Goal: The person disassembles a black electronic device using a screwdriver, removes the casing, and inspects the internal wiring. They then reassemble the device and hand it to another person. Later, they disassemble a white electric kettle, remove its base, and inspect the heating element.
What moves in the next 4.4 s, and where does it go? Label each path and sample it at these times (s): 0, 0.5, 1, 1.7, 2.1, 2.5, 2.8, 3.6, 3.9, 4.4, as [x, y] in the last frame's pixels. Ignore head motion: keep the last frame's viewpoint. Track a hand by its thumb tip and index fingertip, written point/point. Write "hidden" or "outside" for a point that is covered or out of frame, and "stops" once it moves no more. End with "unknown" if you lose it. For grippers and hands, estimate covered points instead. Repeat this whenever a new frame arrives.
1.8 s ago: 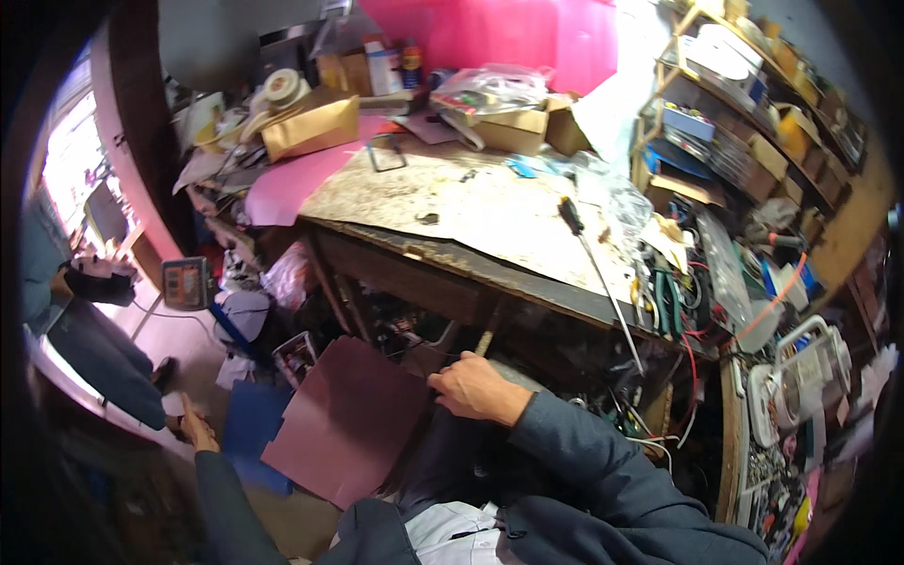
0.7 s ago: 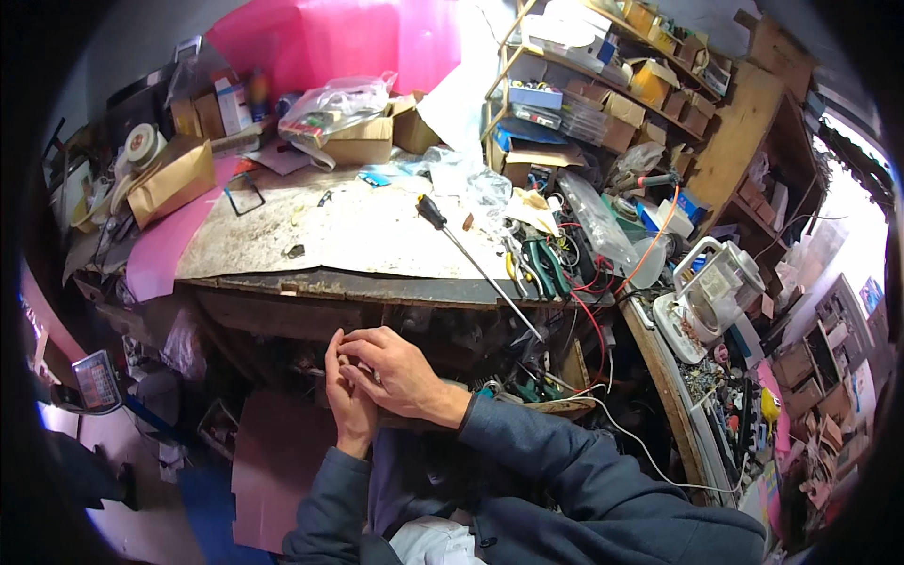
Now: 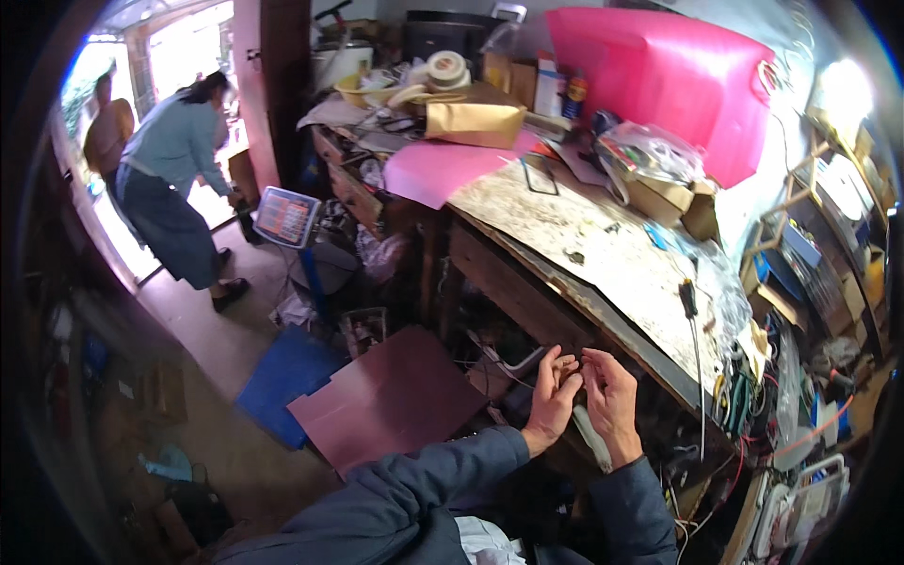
left hand: [576, 374]/[558, 347] [584, 363]/[567, 339] [522, 273]/[500, 242] [466, 288]/[453, 258] [412, 354]/[409, 340] [412, 371]/[408, 358] [411, 357]/[408, 342] [419, 364]/[418, 351] [418, 355]/[410, 329] [412, 362]/[404, 338]
right hand: [584, 369]/[584, 355] [562, 361]/[567, 354] [560, 356]/[566, 355] [556, 359]/[563, 355] stops

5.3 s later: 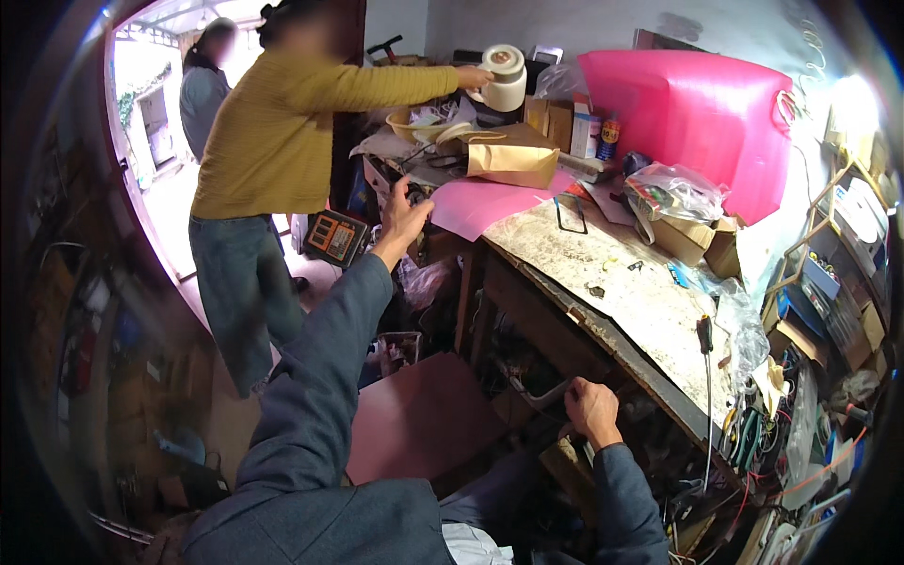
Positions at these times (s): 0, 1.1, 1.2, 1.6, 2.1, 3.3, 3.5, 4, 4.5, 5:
round kettle bottom cover with center hole: hidden hidden hidden hidden hidden [369, 115] [369, 115] [369, 115] [276, 231] [320, 287]
left hand: [431, 203]/[405, 177] [295, 179]/[294, 174] [297, 182]/[296, 175] [413, 217]/[417, 201] [476, 226]/[471, 211] [413, 227]/[407, 218] [390, 219]/[371, 206] [323, 200]/[292, 202] [270, 234]/[246, 207] [311, 292]/[318, 265]
right hand: [570, 394]/[576, 391] [569, 395]/[575, 390] [569, 395]/[575, 390] [570, 392]/[574, 390] [569, 395]/[574, 391] [569, 394]/[575, 391] [570, 393]/[575, 391] [570, 395]/[576, 390] [572, 395]/[578, 390] [537, 390]/[538, 384]

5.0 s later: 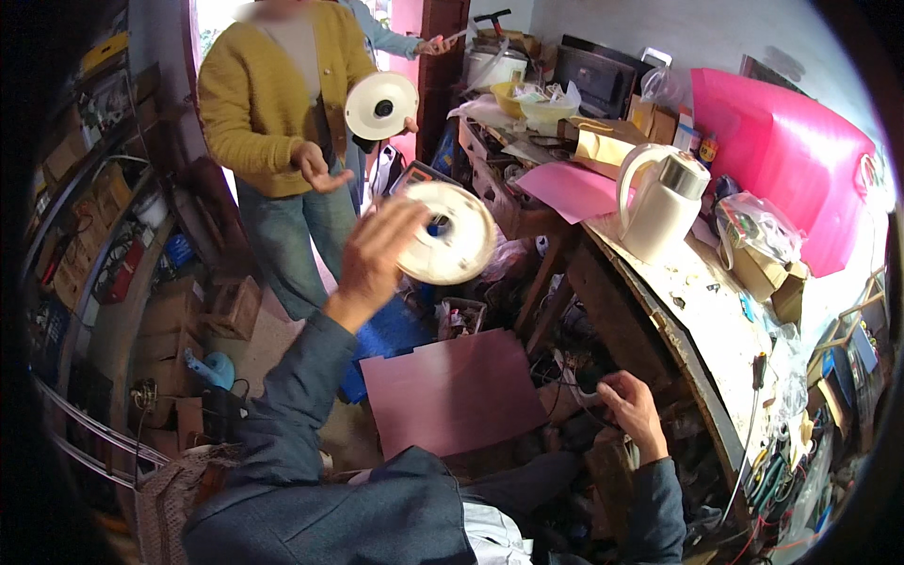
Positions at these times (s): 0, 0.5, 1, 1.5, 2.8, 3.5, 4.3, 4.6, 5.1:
round kettle bottom cover with center hole: [442, 233] [601, 346] [627, 375] [626, 395] [656, 425] [642, 400] [694, 430] [692, 443] [585, 463]
round kettle power base with black cord: [381, 106] [381, 106] [300, 171] [330, 190] [618, 249] [598, 311] [719, 180] [792, 198] [729, 178]
left hand: [411, 239]/[426, 212] [453, 266]/[432, 210] [299, 191]/[281, 163] [326, 212]/[320, 194] [598, 272]/[601, 245] [562, 305]/[566, 284] [682, 142]/[702, 143] [797, 122]/[795, 124] [701, 131]/[711, 142]
right hand: [603, 385]/[604, 379] [623, 360]/[623, 340] [651, 383]/[645, 359] [648, 401]/[645, 377] [679, 440]/[678, 412] [660, 419]/[667, 394] [712, 447]/[708, 419] [710, 458]/[707, 427] [590, 470]/[583, 445]

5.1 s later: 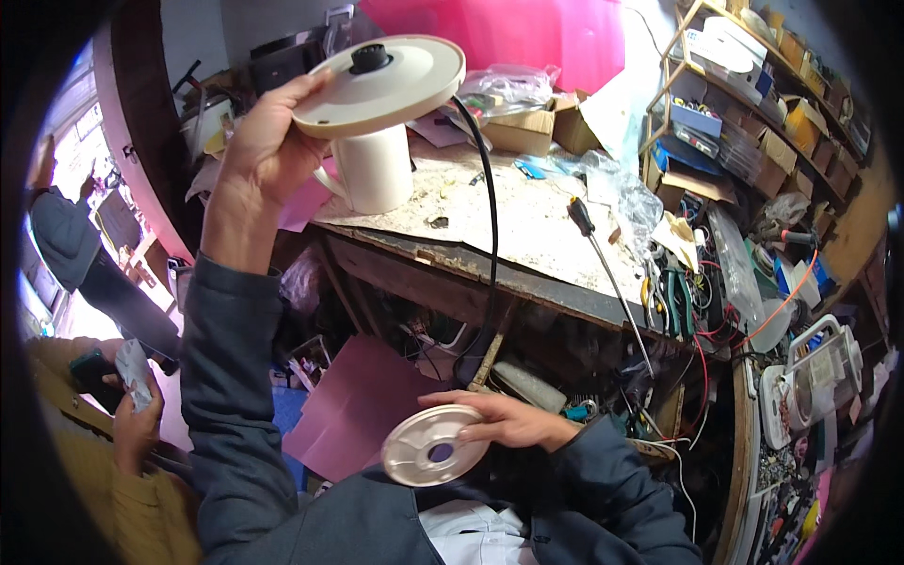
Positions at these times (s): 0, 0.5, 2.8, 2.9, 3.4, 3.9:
round kettle bottom cover with center hole: [435, 445] [405, 372] [541, 246] stops
round kettle power base with black cord: [379, 85] [384, 74] [436, 312] [436, 330] [427, 347] [421, 360]
left hand: [310, 71]/[334, 69] [311, 58]/[341, 53] [448, 363]/[452, 344] [440, 375]/[438, 351] [406, 374]/[402, 352] [397, 381]/[386, 356]
right hand: [459, 437]/[436, 420] [429, 372]/[419, 356] [479, 326]/[485, 288] [483, 331]/[483, 298] [469, 346]/[467, 319] [466, 360]/[462, 335]

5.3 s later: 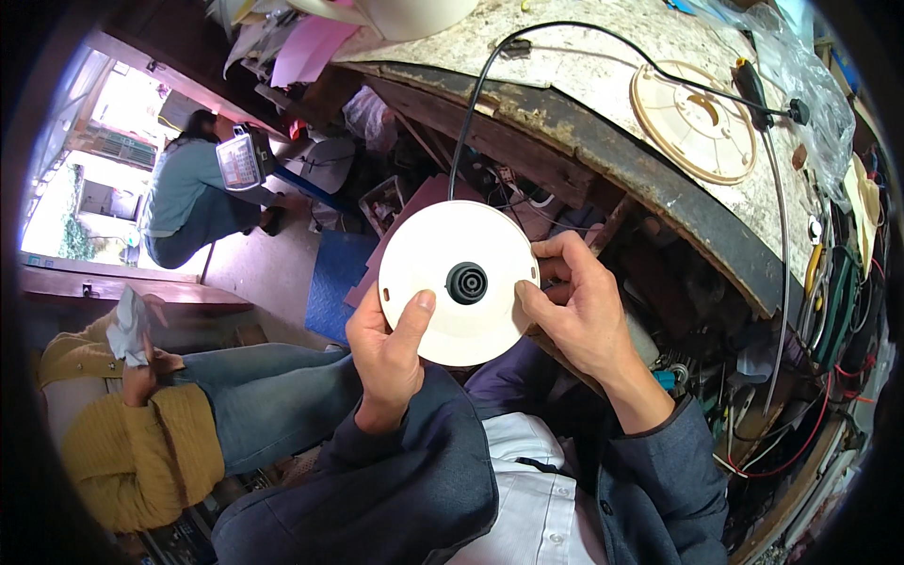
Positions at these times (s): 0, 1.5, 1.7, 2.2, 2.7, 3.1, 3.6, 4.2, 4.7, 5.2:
round kettle power base with black cord: [459, 282] [457, 279] [458, 280] [460, 280] [457, 283] [458, 286] [483, 74] [525, 32] stops
left hand: [425, 295]/[422, 262] [420, 292]/[420, 255] [420, 290]/[425, 255] [420, 288]/[428, 255] [422, 299]/[419, 256] [427, 306]/[418, 265] [433, 86]/[440, 56] [476, 97]/[460, 76] [319, 25]/[343, 8] [403, 8]/outside
right hand: [523, 284]/[534, 259] [517, 292]/[537, 261] [517, 294]/[536, 262] [517, 294]/[537, 262] [520, 292]/[536, 258] [521, 290]/[533, 258] [531, 273]/[528, 254] [573, 269]/[574, 253] [620, 351]/[636, 365] [774, 482]/[761, 486]

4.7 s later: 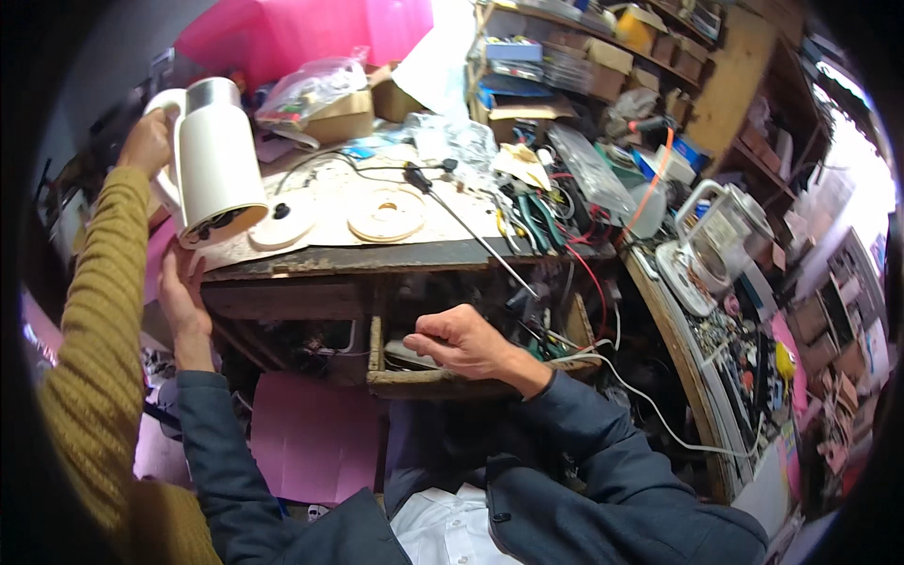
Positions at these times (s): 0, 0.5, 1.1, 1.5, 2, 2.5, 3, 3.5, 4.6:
white electric kettle: [215, 160] [215, 160] [215, 160] [215, 160] [215, 160] [215, 160] [215, 160] [343, 147] [257, 282]
red and black multimeter probes: [554, 339] [554, 339] [539, 328] [548, 297] [533, 303] [482, 284] [491, 336] [484, 344] [428, 322]
left hand: [166, 253]/[174, 240] [224, 230]/[226, 200] [302, 274]/[305, 256] [484, 370]/[482, 317] [508, 331]/[522, 327] [482, 297]/[497, 296] [478, 353]/[465, 346] [310, 142]/[270, 106] [170, 306]/[175, 296]
right hand: [408, 340]/[431, 346] [613, 313]/[613, 327] [540, 342]/[541, 320] [550, 264]/[542, 284] [563, 240]/[531, 241] [473, 356]/[473, 312] [488, 323]/[469, 311] [487, 319]/[474, 332] [457, 291]/[442, 291]

